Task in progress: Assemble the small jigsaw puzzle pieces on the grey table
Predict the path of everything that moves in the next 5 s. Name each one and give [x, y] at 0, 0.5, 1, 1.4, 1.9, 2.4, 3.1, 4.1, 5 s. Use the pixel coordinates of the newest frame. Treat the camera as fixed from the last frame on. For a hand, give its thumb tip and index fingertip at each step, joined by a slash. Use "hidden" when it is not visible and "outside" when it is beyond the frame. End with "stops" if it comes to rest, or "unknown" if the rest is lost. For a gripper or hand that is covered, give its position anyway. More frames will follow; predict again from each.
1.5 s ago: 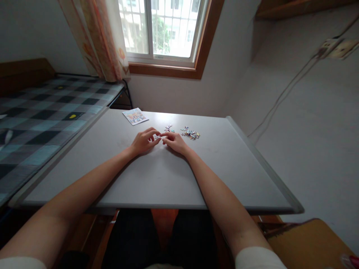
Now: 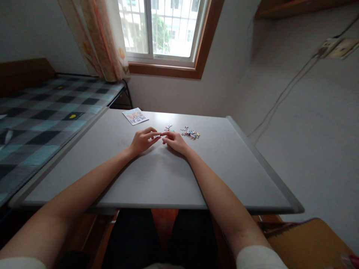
small jigsaw puzzle piece: [160, 135] [160, 134] [160, 135] [160, 135] [164, 132] [187, 125] hidden hidden hidden
small jigsaw puzzle piece: hidden hidden hidden hidden hidden [172, 136] [172, 136] [171, 136] [162, 139]
right hand: [163, 140]/[160, 136] [163, 140]/[160, 137] [163, 139]/[160, 135] [163, 140]/[159, 135] [165, 134]/[166, 135] [188, 123]/[188, 126] [174, 137]/[173, 139] [173, 138]/[173, 139] [164, 140]/[163, 143]

